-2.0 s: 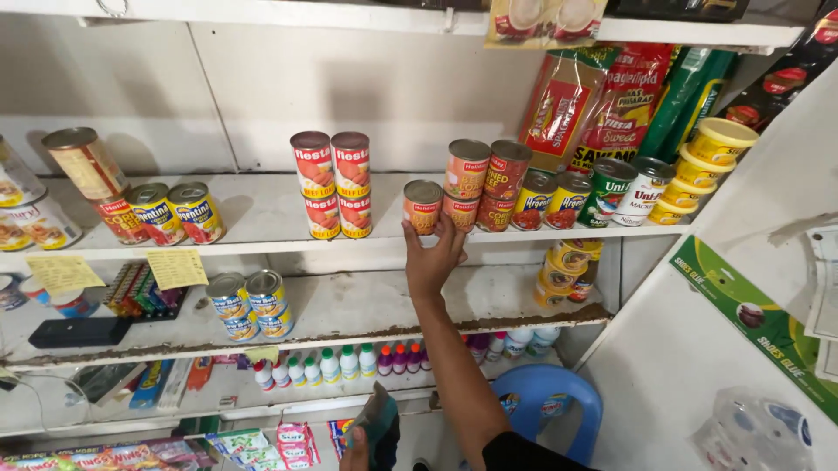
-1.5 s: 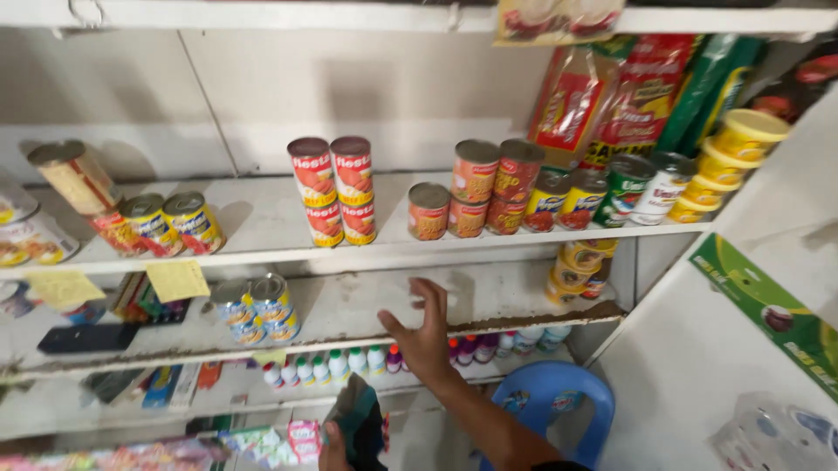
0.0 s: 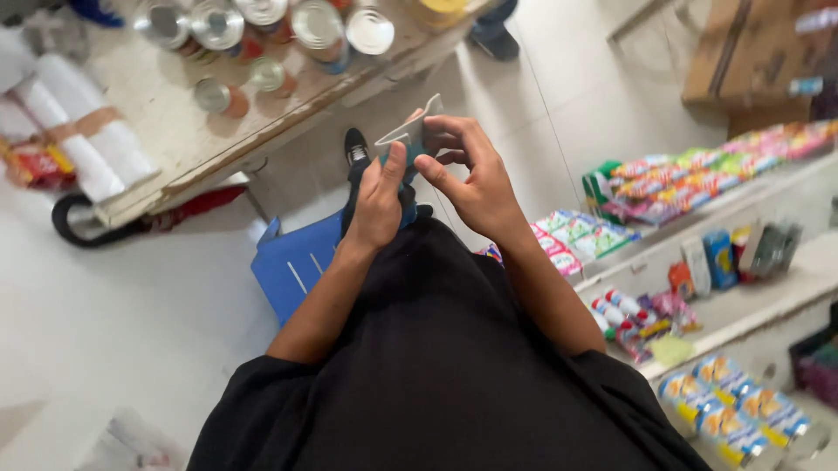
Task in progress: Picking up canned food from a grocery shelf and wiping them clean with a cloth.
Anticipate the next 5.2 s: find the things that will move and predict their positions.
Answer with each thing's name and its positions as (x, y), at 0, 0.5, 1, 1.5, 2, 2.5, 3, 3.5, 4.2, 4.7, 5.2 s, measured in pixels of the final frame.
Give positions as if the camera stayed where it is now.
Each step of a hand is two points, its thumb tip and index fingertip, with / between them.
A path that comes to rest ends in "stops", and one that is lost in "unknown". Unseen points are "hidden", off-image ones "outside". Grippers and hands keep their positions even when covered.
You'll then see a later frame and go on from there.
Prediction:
teal and grey cloth: (409, 147) (253, 145) (238, 109) (201, 92) (189, 91) (212, 54) (255, 47) (224, 6) outside (316, 73) outside
orange Holiday beef loaf can: (321, 33) (321, 33) (321, 33) (321, 33) (321, 33) (321, 33) (314, 36) (332, 49) (395, 117) (420, 89) (260, 19)
left hand: (398, 146)/(423, 119) (254, 142)/(263, 164) (228, 117)/(242, 104) (199, 105)/(188, 71) (186, 97)/(182, 70) (212, 76)/(229, 74) (247, 69)/(260, 62) (227, 30)/outside (279, 20)/outside (312, 95)/(314, 2) outside
right hand: (413, 160)/(424, 118) (258, 154)/(260, 114) (261, 113)/(264, 78) (235, 73)/(228, 38) (234, 71)/(227, 35) (249, 29)/outside (270, 32)/outside outside (336, 73)/(359, 38) (351, 54)/(398, 6) outside

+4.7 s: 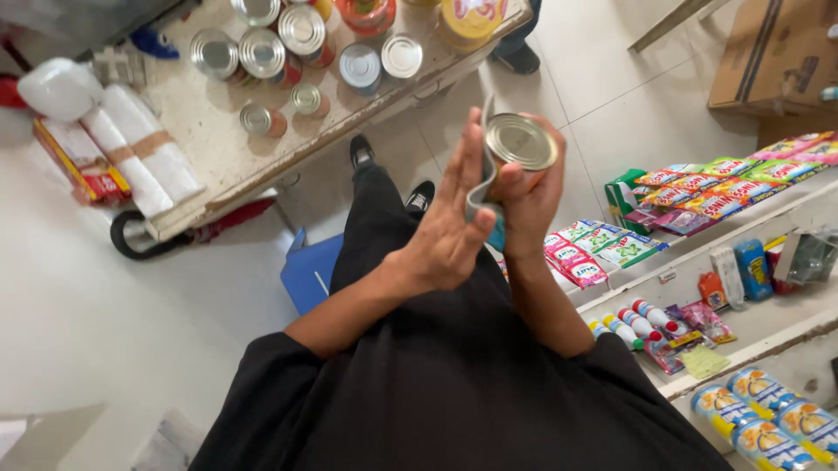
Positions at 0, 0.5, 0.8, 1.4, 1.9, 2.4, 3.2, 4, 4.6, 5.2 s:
teal and grey cloth: (484, 190) (319, 93) (209, 46) (117, 193) (128, 221) (143, 188) (324, 52) (650, 176) (725, 258) outside
orange Holiday beef loaf can: (515, 164) (276, 43) outside outside outside outside outside (742, 172) (720, 310) outside
left hand: (485, 212)/(483, 126) (349, 92)/(297, 14) (226, 36)/outside (92, 169)/(63, 136) (99, 202)/(71, 178) (115, 159)/(89, 128) (339, 59)/outside (648, 195)/(696, 136) (742, 261)/(764, 264) outside
right hand: (513, 171)/(534, 114) (400, 50)/(347, 17) outside outside outside (285, 8)/outside (365, 134)/(382, 45) (613, 250)/(625, 226) (654, 340)/(669, 310) (819, 332)/(820, 296)

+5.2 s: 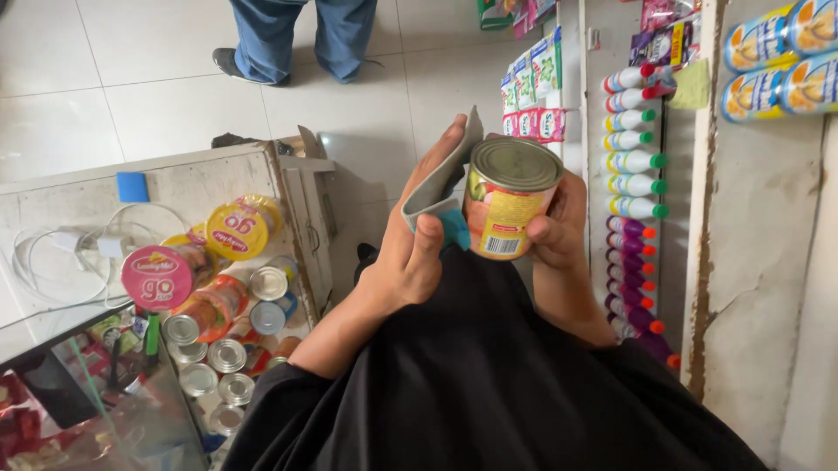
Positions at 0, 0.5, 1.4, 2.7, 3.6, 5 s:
teal and grey cloth: (445, 194) (433, 115) (375, 82) (378, 97) (538, 175) (563, 169)
orange Holiday beef loaf can: (508, 199) (493, 120) (431, 132) (403, 152) (574, 218) (614, 230)
left hand: (422, 221)/(456, 127) (419, 140)/(452, 42) (350, 95)/(419, 27) (354, 130)/(413, 68) (529, 160)/(571, 134) (549, 152)/(606, 117)
right hand: (530, 229)/(507, 163) (462, 162)/(502, 110) (387, 156)/(445, 118) (355, 181)/(438, 135) (540, 242)/(596, 187) (587, 266)/(641, 200)

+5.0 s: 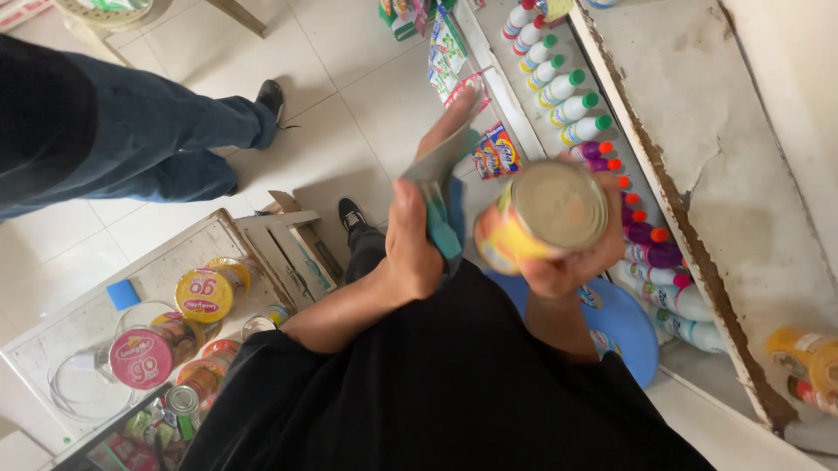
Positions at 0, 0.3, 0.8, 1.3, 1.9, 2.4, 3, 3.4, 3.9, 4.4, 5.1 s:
teal and grey cloth: (441, 190) (476, 177) (464, 195) (464, 227) (473, 185) (480, 186) (513, 194) (502, 187) (489, 184) (491, 189) (507, 158)
orange Holiday beef loaf can: (542, 217) (515, 202) (524, 224) (503, 235) (526, 184) (527, 203) (549, 190) (555, 194) (535, 199) (529, 195) (544, 182)
left hand: (411, 184)/(467, 117) (480, 206)/(495, 119) (441, 171)/(511, 119) (448, 199)/(511, 129) (490, 203)/(496, 127) (480, 190)/(506, 118) (530, 218)/(521, 123) (499, 198)/(536, 139) (488, 173)/(543, 130) (482, 189)/(522, 116) (526, 206)/(521, 123)
right hand: (525, 267)/(563, 172) (477, 240)/(532, 163) (499, 272)/(543, 180) (487, 287)/(527, 198) (530, 218)/(573, 147) (545, 242)/(545, 179) (543, 235)/(568, 169) (564, 234)/(584, 161) (573, 228)/(573, 170) (512, 239)/(557, 168) (507, 230)/(558, 169)

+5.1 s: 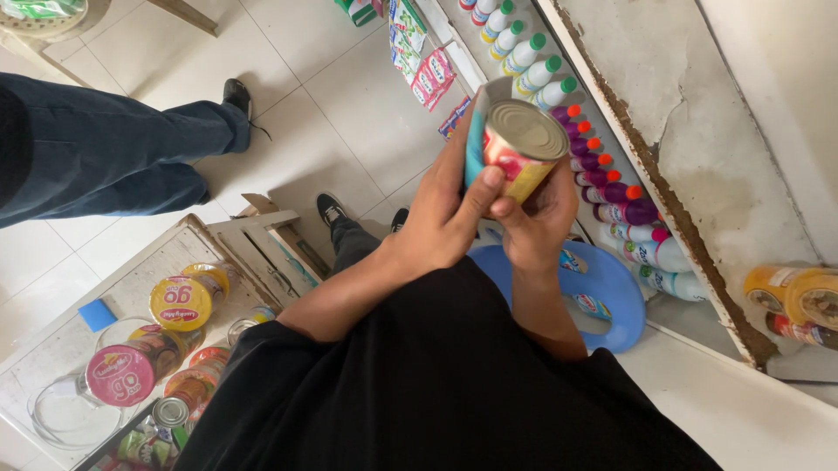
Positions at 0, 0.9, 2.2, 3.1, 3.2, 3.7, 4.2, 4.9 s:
teal and grey cloth: (478, 131) (479, 143) (462, 124) (494, 138) (516, 162) (523, 123) (534, 147) (509, 197)
orange Holiday beef loaf can: (520, 152) (529, 155) (485, 182) (538, 175) (574, 154) (574, 141) (633, 152) outside
left hand: (503, 175)/(487, 95) (484, 188)/(495, 122) (453, 146)/(474, 89) (483, 172)/(495, 99) (513, 196)/(511, 113) (514, 150)/(522, 87) (522, 155)/(544, 117) (493, 193)/(517, 173)
right hand: (491, 206)/(533, 139) (510, 188)/(556, 126) (498, 212)/(518, 144) (542, 210)/(541, 157) (567, 203)/(562, 157) (583, 173)/(588, 135) (535, 186)/(635, 151) (818, 93)/outside

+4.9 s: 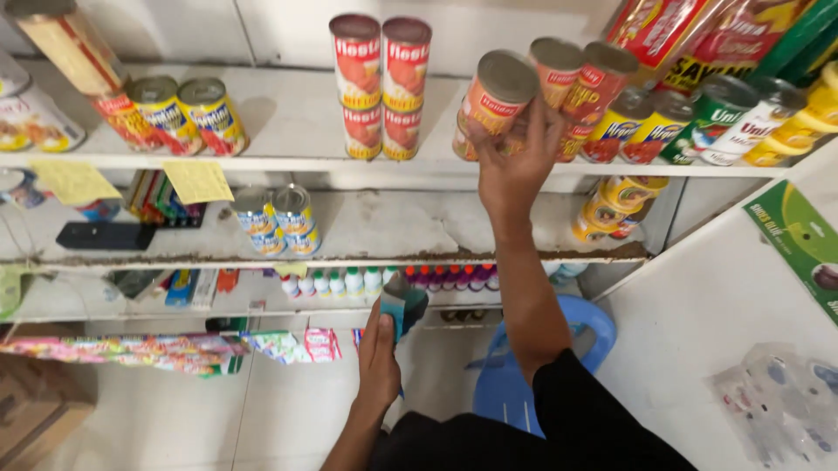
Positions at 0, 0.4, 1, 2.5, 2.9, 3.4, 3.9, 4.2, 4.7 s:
teal and grey cloth: (402, 307) (407, 307) (411, 321) (290, 358) (246, 462) outside outside outside outside
left hand: (386, 318)/(396, 288) (389, 316)/(396, 290) (390, 326)/(397, 304) (255, 378)/(282, 359) outside outside outside outside outside
right hand: (470, 129)/(531, 88) (475, 122)/(522, 98) (478, 125)/(520, 106) (297, 337)/(305, 281) outside/(207, 451) outside outside outside outside

